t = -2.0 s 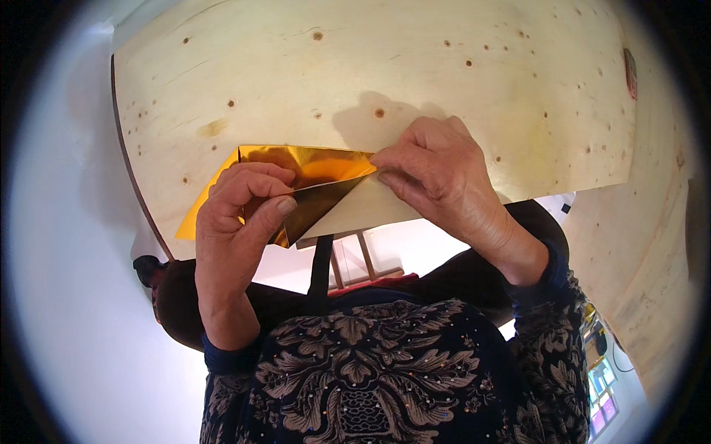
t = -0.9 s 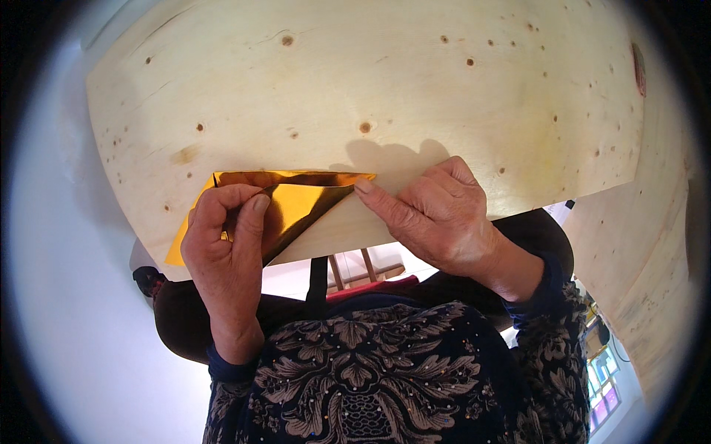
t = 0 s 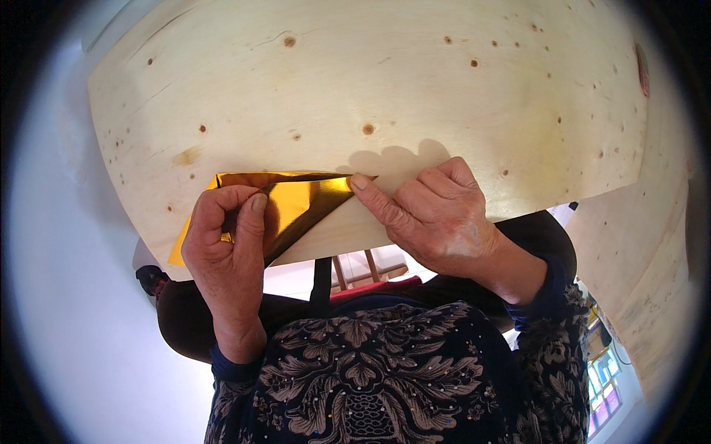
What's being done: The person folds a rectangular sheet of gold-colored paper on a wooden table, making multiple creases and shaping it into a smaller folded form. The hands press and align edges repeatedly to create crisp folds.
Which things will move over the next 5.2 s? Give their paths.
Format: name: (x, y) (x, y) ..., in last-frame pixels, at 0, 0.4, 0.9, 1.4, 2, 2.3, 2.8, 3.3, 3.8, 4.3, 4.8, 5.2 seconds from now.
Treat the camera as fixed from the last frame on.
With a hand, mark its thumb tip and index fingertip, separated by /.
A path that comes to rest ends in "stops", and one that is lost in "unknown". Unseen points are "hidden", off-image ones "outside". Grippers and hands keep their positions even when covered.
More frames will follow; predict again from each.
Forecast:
large gold foil paper: (274, 209) (273, 209) (272, 209) (272, 206) (269, 205) (271, 205) (273, 205) (272, 205) (267, 208) (239, 199) (238, 193) (239, 190)
left hand: (256, 195)/(253, 197) (263, 196)/(254, 194) (267, 187)/(241, 193) (264, 187)/(241, 194) (263, 181)/(242, 190) (267, 177)/(242, 187) (262, 177)/(241, 185) (264, 173)/(234, 177) (251, 163)/(233, 157) (361, 259)/(320, 227) (350, 246)/(299, 209) (346, 244)/(299, 214)
right hand: (399, 218)/(360, 178) (401, 213)/(362, 177) (403, 210)/(363, 176) (402, 208)/(363, 174) (400, 207)/(362, 174) (401, 207)/(363, 174) (401, 208)/(363, 174) (402, 204)/(366, 174) (294, 183)/(271, 169) (274, 183)/(266, 156) stops

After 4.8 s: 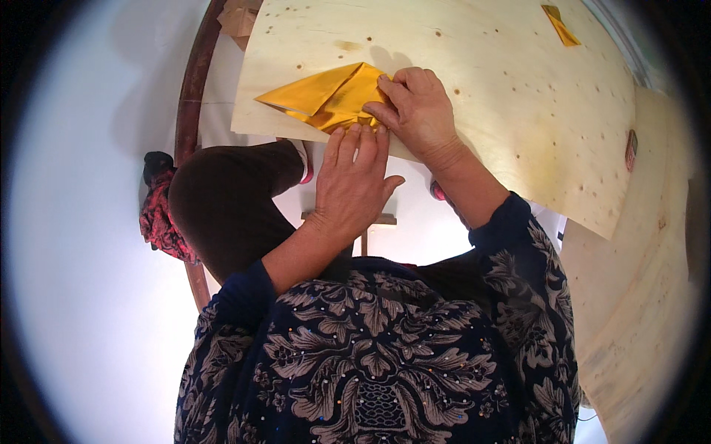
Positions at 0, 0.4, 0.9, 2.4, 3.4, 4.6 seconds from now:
large gold foil paper: (342, 98) (344, 96) (345, 92) (356, 100) (355, 101) (350, 102)
left hand: (395, 182)/(382, 128) (391, 182)/(380, 132) (380, 174)/(380, 128) (363, 176)/(374, 136) (363, 179)/(374, 136) (371, 192)/(377, 146)
right hand: (371, 109)/(382, 82) (373, 108)/(382, 82) (379, 94)/(385, 82) (378, 176)/(381, 136) (422, 157)/(436, 127) (369, 127)/(384, 87)

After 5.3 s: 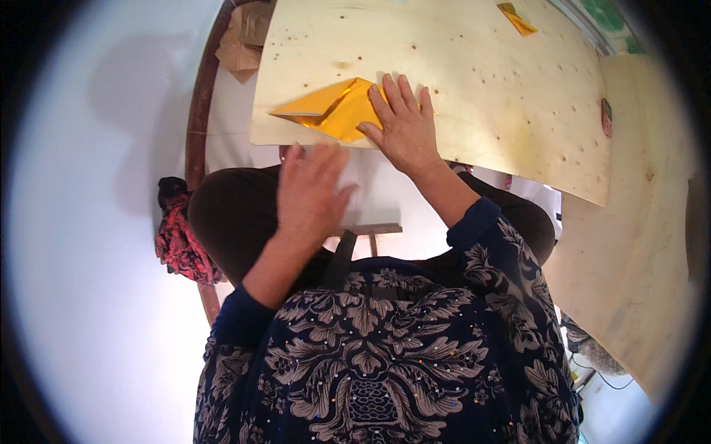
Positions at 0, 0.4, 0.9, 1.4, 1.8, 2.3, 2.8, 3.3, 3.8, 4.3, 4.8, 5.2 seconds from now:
large gold foil paper: (347, 109) (349, 111) (350, 117) (396, 46) (387, 110) (392, 121) (395, 107) (386, 110) (377, 105) (381, 105) (391, 110) (396, 110)
left hand: (344, 178)/(342, 147) (324, 103)/(315, 84) (336, 108)/(329, 93) (355, 57)/(362, 49) (356, 133)/(365, 123) (370, 157)/(386, 138) (361, 144)/(387, 123) (379, 166)/(376, 119) (437, 138)/(432, 98) (355, 103)/(346, 67) (394, 116)/(400, 86) (394, 114)/(399, 83)
right hand: (362, 125)/(372, 88) (371, 115)/(373, 87) (375, 110)/(381, 81) (427, 76)/(438, 74) (417, 142)/(417, 135) (425, 156)/(417, 135) (399, 162)/(410, 117) (391, 143)/(411, 113) (399, 131)/(413, 107) (391, 131)/(413, 107) (376, 96)/(401, 73) (403, 97)/(433, 76)

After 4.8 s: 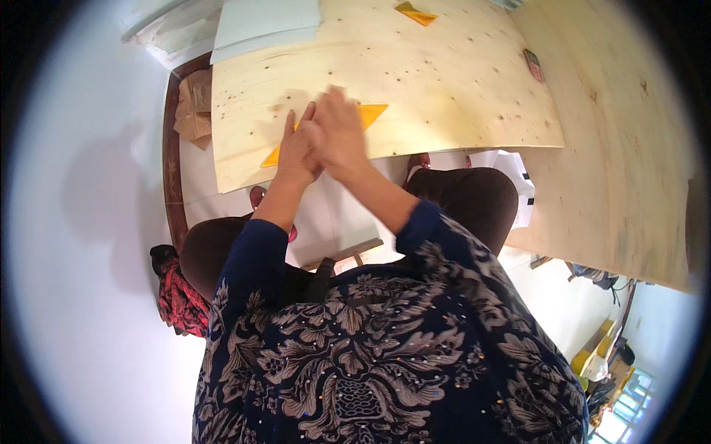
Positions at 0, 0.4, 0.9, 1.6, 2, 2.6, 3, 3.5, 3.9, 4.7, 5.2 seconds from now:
left hand: (333, 138)/(330, 111) (332, 136)/(328, 108) (333, 135)/(329, 107) (284, 185)/(249, 146) (349, 123)/(325, 94) (347, 138)/(334, 105) (323, 160)/(303, 123) (348, 127)/(327, 97) (348, 130)/(332, 99) (324, 177)/(322, 113) (314, 184)/(327, 135)
right hand: (309, 125)/(324, 99) (336, 119)/(356, 92) (398, 103)/(421, 84) (313, 120)/(334, 92) (328, 124)/(334, 93) (331, 107)/(341, 81) (319, 126)/(329, 100) (311, 142)/(321, 106) (402, 126)/(413, 108) (366, 118)/(367, 95) (355, 171)/(347, 137)

